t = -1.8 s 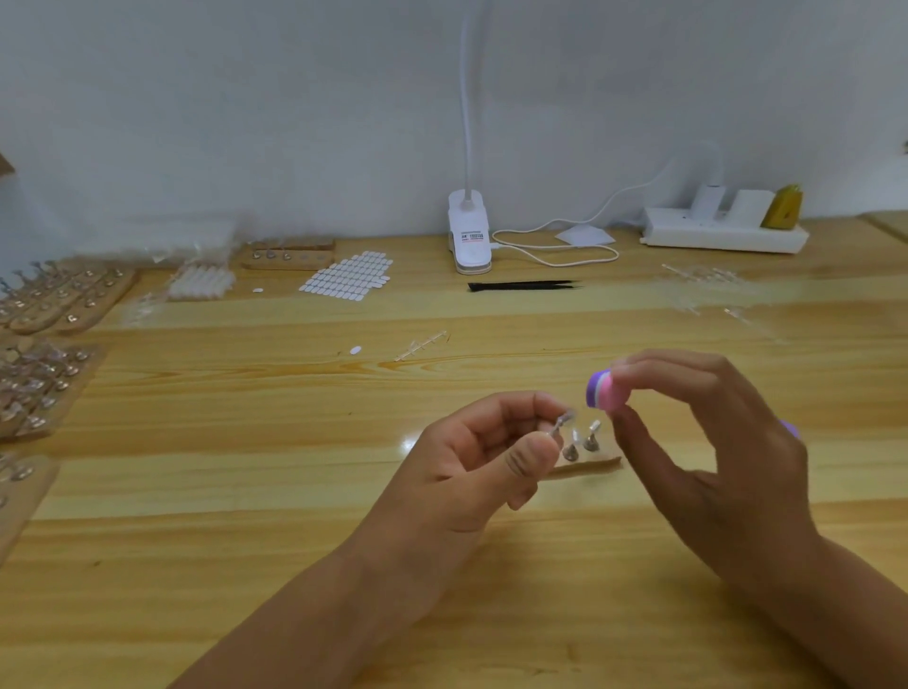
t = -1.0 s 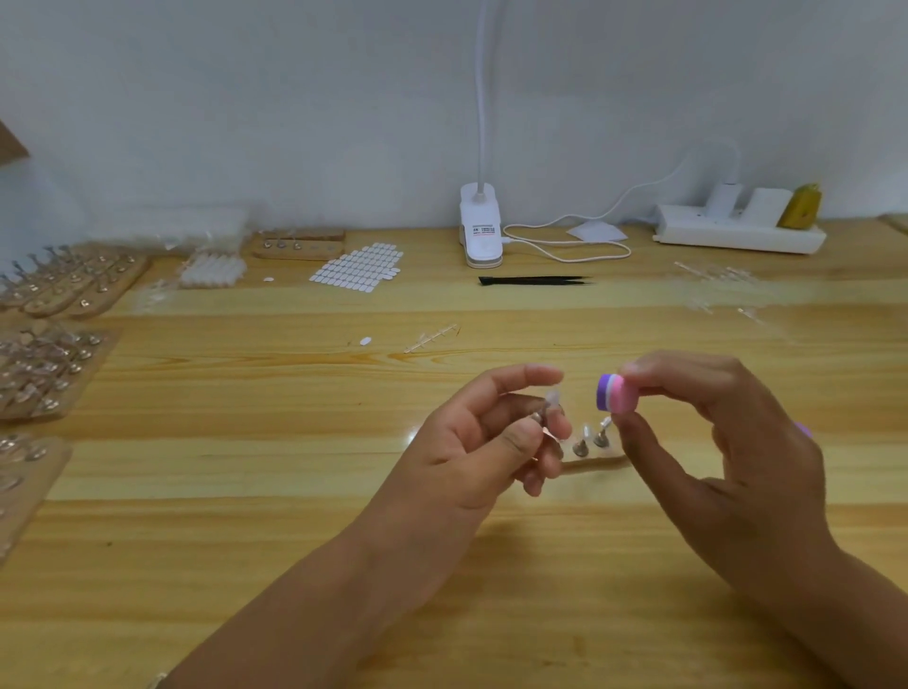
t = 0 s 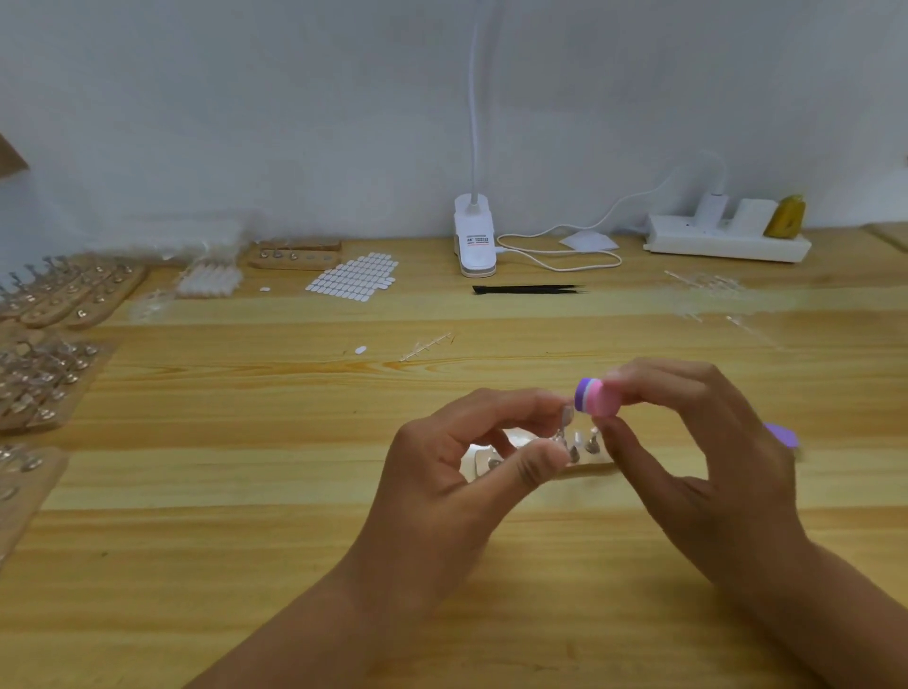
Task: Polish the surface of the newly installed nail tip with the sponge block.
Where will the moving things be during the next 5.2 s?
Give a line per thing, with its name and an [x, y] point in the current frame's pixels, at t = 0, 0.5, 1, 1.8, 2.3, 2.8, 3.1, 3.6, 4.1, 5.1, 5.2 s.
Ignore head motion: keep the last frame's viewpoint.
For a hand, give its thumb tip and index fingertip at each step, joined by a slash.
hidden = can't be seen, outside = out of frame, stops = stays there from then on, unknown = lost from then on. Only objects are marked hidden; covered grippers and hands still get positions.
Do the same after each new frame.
purple and pink sponge buffer block: [596, 396] [579, 422] [593, 402] [581, 408] [576, 423] [586, 405] [597, 400] [581, 417] [574, 438] [627, 410] [635, 414]
nail tip on metal stand: [563, 428] [568, 445] [566, 429] [566, 441] [562, 443] [539, 406] [536, 433] [526, 433] [544, 430] stops
left hand: [565, 444]/[572, 398] [576, 445]/[588, 407] [570, 434]/[587, 403] [566, 437]/[582, 402] [573, 442]/[584, 410] [545, 419]/[554, 391] [518, 433]/[555, 395] [513, 419]/[543, 443] [539, 438]/[547, 424] [543, 443]/[488, 446] [539, 439]/[495, 449]
right hand: [610, 407]/[611, 377] [593, 432]/[604, 390] [601, 422]/[616, 383] [586, 433]/[602, 389] [584, 440]/[591, 406] [589, 428]/[597, 397] [599, 426]/[610, 389] [595, 429]/[594, 405] [592, 438]/[587, 413] [628, 422]/[633, 390] [633, 431]/[638, 393]

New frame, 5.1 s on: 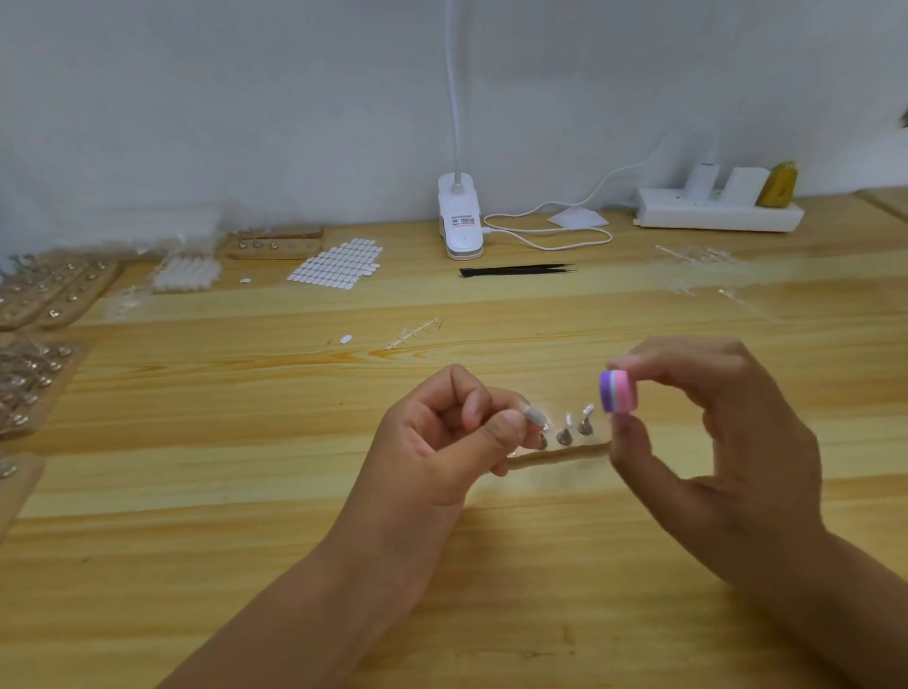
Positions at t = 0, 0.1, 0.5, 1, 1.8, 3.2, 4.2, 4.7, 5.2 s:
purple and pink sponge buffer block: [617, 391] [626, 394] [659, 422] [655, 463] [652, 483] [627, 457] [654, 435] [592, 407] [551, 445]
nail tip on metal stand: [532, 418] [535, 418] [537, 423] [552, 441] [548, 434] [519, 452] stops
nail tip on metal stand: [541, 442] [541, 442] [541, 442] [541, 442] [541, 442] [541, 442] [557, 472] [546, 449] [549, 469]
left hand: [532, 428]/[474, 434] [528, 424]/[480, 437] [526, 426]/[484, 442] [542, 432]/[501, 454] [547, 444]/[500, 453] [506, 463]/[503, 441] [567, 478]/[558, 423] [572, 486]/[558, 437] [568, 487]/[563, 434]
right hand: [619, 403]/[623, 370] [625, 411]/[628, 373] [658, 449]/[629, 414] [572, 447]/[560, 435] [569, 453]/[546, 411] [554, 468]/[546, 429] [588, 455]/[554, 420] [587, 436]/[590, 370] [575, 437]/[569, 396]

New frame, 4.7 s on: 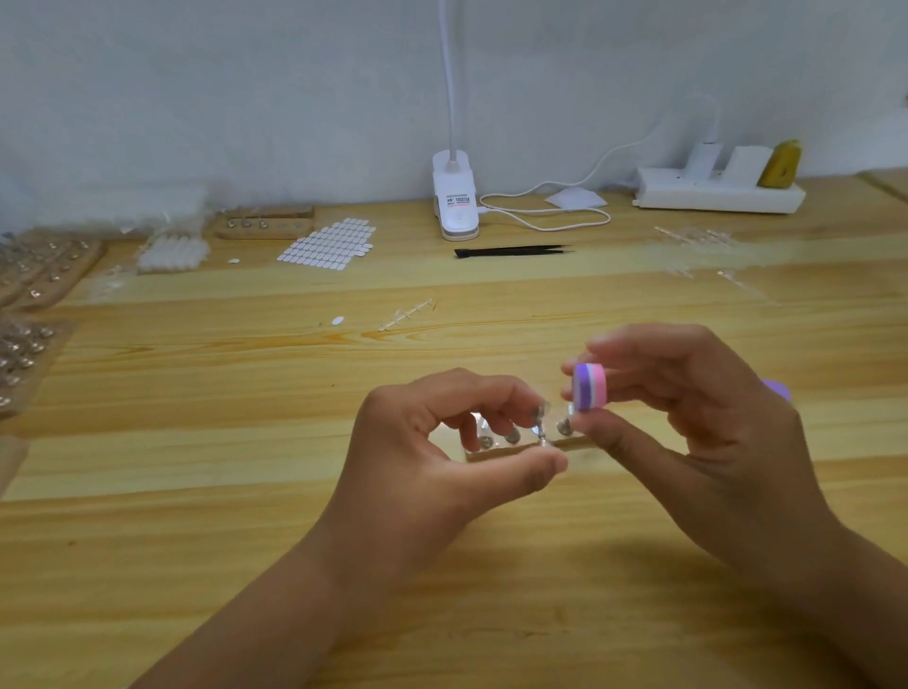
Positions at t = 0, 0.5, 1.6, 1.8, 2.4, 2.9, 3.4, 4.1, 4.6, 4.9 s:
purple and pink sponge buffer block: [589, 386] [546, 425] [574, 378] [575, 377] [553, 386] [530, 415] [559, 385] [567, 391] [561, 395] [567, 402]
nail tip on metal stand: [541, 429] [544, 449] [542, 412] [541, 409] [531, 419] [523, 442] [528, 409] [542, 406] stops
left hand: [567, 466]/[553, 417] [563, 468]/[559, 414] [566, 435]/[559, 400] [562, 437]/[555, 400] [554, 451]/[543, 412] [543, 468]/[544, 426] [554, 433]/[544, 386] [563, 431]/[561, 386] stops
right hand: [583, 416]/[587, 348] [570, 417]/[565, 376] [578, 398]/[590, 352] [573, 393]/[586, 352] [591, 392]/[572, 348] [580, 405]/[533, 380] [574, 392]/[577, 347] [570, 402]/[585, 362] [560, 411]/[582, 370] [563, 414]/[583, 387]

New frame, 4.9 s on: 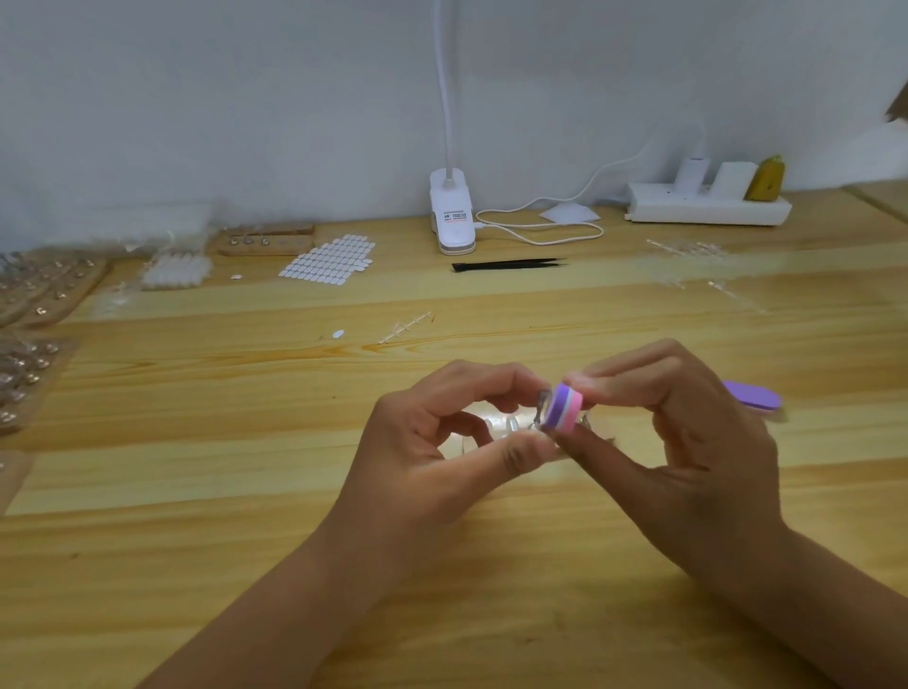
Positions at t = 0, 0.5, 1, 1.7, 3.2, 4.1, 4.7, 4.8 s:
purple and pink sponge buffer block: [562, 409] [580, 391] [571, 384] [590, 372] [560, 407] [560, 410] [567, 406] [544, 434]
nail tip on metal stand: [539, 412] [542, 408] [535, 407] [510, 381] [520, 409] stops
left hand: [562, 440]/[552, 393] [558, 438]/[556, 396] [550, 441]/[549, 396] [501, 399]/[534, 371] [512, 414]/[522, 459] [516, 414]/[532, 463] [516, 419]/[529, 465] [521, 418]/[536, 465]
right hand: [558, 420]/[577, 394] [570, 406]/[595, 386] [572, 402]/[591, 380] [586, 385]/[587, 350] [572, 403]/[567, 371] [573, 404]/[559, 380] [571, 404]/[563, 376] [551, 424]/[548, 387]

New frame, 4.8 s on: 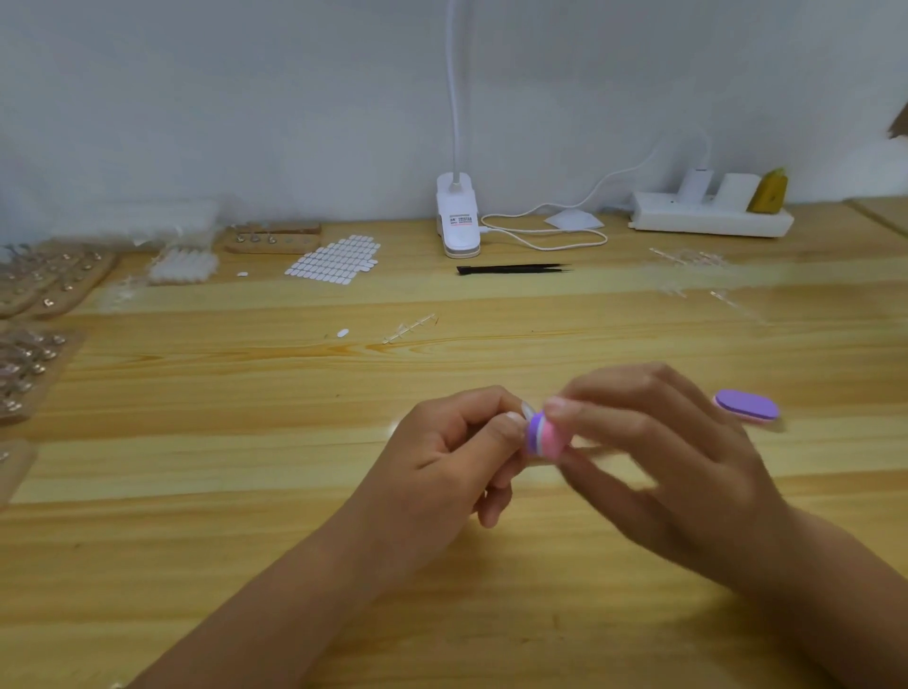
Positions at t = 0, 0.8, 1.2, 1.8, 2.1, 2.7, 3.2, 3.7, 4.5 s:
purple and pink sponge buffer block: [546, 436] [563, 404] [564, 404] [573, 387] [547, 400] [548, 400] [531, 424] [542, 407] [545, 398]
left hand: [524, 419]/[538, 466] [516, 421]/[532, 463] [519, 414]/[534, 454] [511, 415]/[528, 440] [515, 422]/[527, 439] [513, 420]/[525, 428] [511, 421]/[532, 416] [514, 421]/[535, 409] [513, 425]/[530, 415]
right hand: [553, 426]/[552, 390] [571, 404]/[562, 372] [572, 405]/[567, 378] [586, 397]/[579, 357] [577, 404]/[549, 363] [580, 400]/[550, 363] [567, 414]/[534, 379] [574, 405]/[548, 363] [572, 401]/[549, 362]

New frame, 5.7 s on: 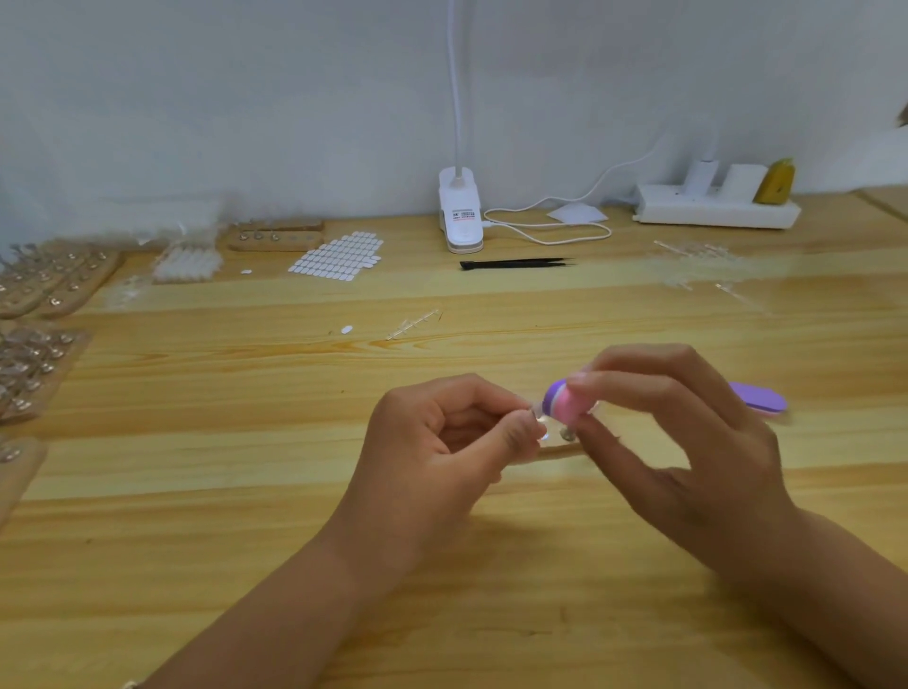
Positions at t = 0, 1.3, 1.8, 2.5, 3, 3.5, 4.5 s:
purple and pink sponge buffer block: [566, 402] [558, 430] [574, 410] [561, 428] [557, 437] [585, 396] [566, 412]
left hand: [543, 417]/[543, 424] [539, 410]/[527, 416] [539, 416]/[531, 421] [550, 412]/[530, 416] [544, 419]/[532, 417] [531, 401]/[528, 417] [518, 408]/[531, 447]
right hand: [578, 399]/[565, 381] [569, 420]/[581, 400] [582, 410]/[599, 395] [568, 422]/[588, 412] [563, 431]/[585, 422] [590, 399]/[612, 383] [580, 409]/[571, 386]

